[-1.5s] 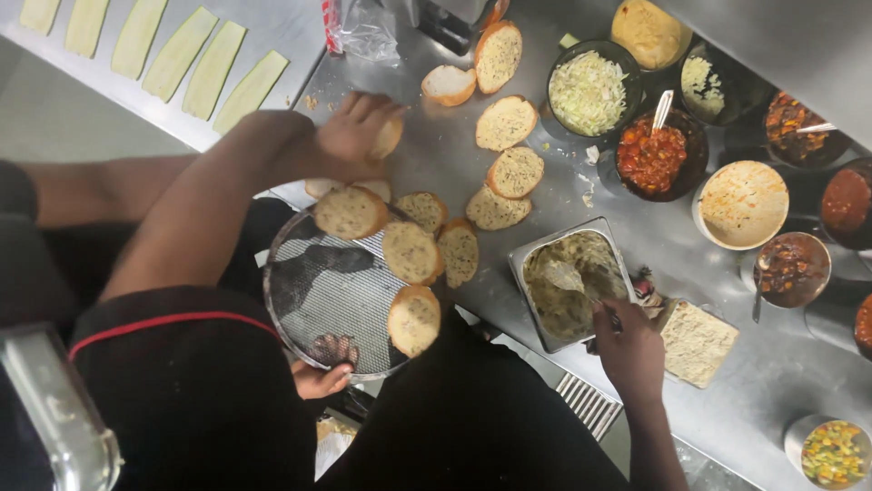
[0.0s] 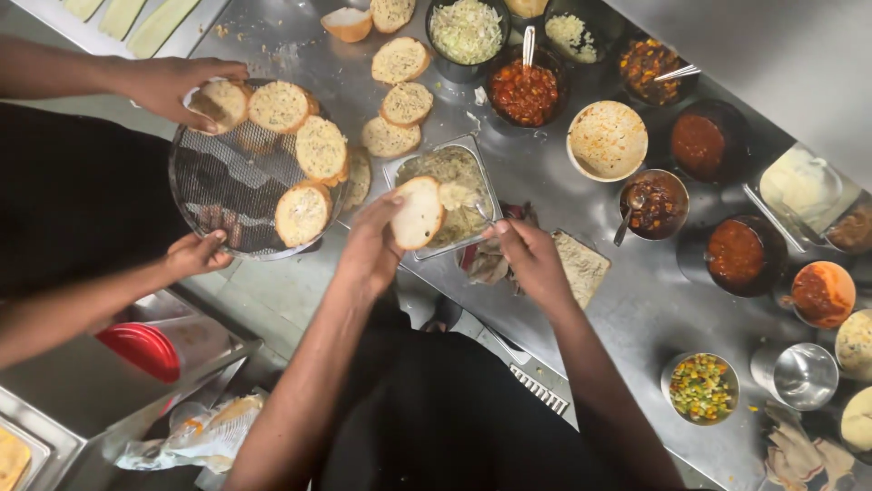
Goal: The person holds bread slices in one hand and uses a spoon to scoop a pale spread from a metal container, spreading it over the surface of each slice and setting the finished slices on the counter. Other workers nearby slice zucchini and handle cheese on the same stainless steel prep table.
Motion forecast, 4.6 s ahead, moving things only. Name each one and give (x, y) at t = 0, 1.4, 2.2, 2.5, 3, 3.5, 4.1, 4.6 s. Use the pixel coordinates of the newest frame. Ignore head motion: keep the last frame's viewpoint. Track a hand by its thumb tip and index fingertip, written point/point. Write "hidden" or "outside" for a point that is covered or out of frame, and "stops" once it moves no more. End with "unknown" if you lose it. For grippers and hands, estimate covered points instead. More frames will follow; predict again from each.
metal spoon: (477, 209) (449, 207) (471, 189) (461, 193) (484, 203) (479, 189) (458, 190) (479, 177)
oval bread slice: (417, 213) (402, 201) (416, 181) (401, 165) (396, 174) (396, 182) (381, 161) (365, 152)
left hand: (396, 202)/(407, 187) (382, 177)/(412, 179) (386, 154)/(417, 151) (369, 150)/(392, 134) (351, 148)/(378, 139) (357, 158)/(390, 140) (341, 141)/(376, 118) (316, 137)/(349, 109)
right hand: (500, 228)/(485, 238) (459, 227)/(462, 223) (487, 206)/(491, 201) (479, 213)/(484, 212) (501, 225)/(500, 225) (496, 209)/(501, 209) (474, 211)/(481, 210) (490, 203)/(485, 210)

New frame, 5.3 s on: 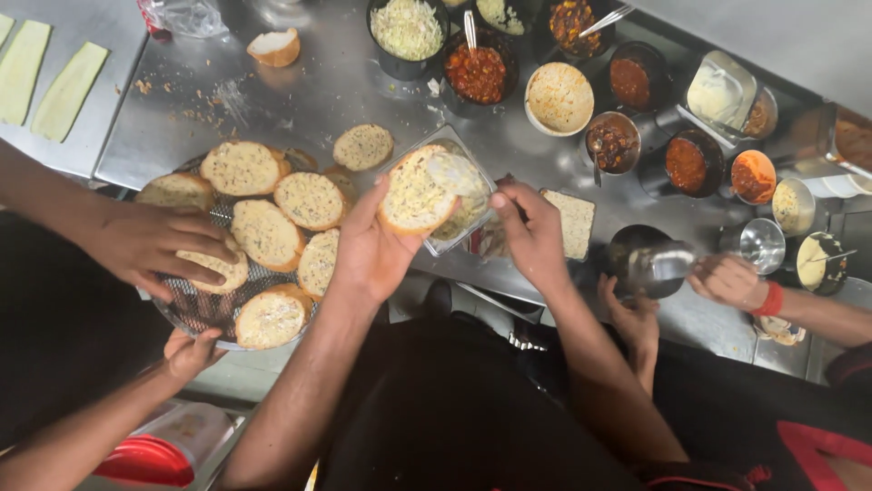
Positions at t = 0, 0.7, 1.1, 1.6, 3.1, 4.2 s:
metal spoon: (477, 183) (501, 182) (504, 191) (475, 186) (455, 194) (497, 198)
oval bread slice: (420, 191) (418, 167) (424, 164) (414, 152) (404, 167) (416, 191)
left hand: (380, 174)/(421, 159) (387, 164)/(409, 136) (381, 152)/(405, 133) (370, 144)/(392, 113) (356, 133)/(371, 134) (405, 176)/(403, 173)
right hand: (495, 199)/(495, 200) (521, 199)/(517, 206) (524, 208)/(519, 215) (495, 202)/(490, 206) (466, 212)/(459, 222) (511, 223)/(504, 224)

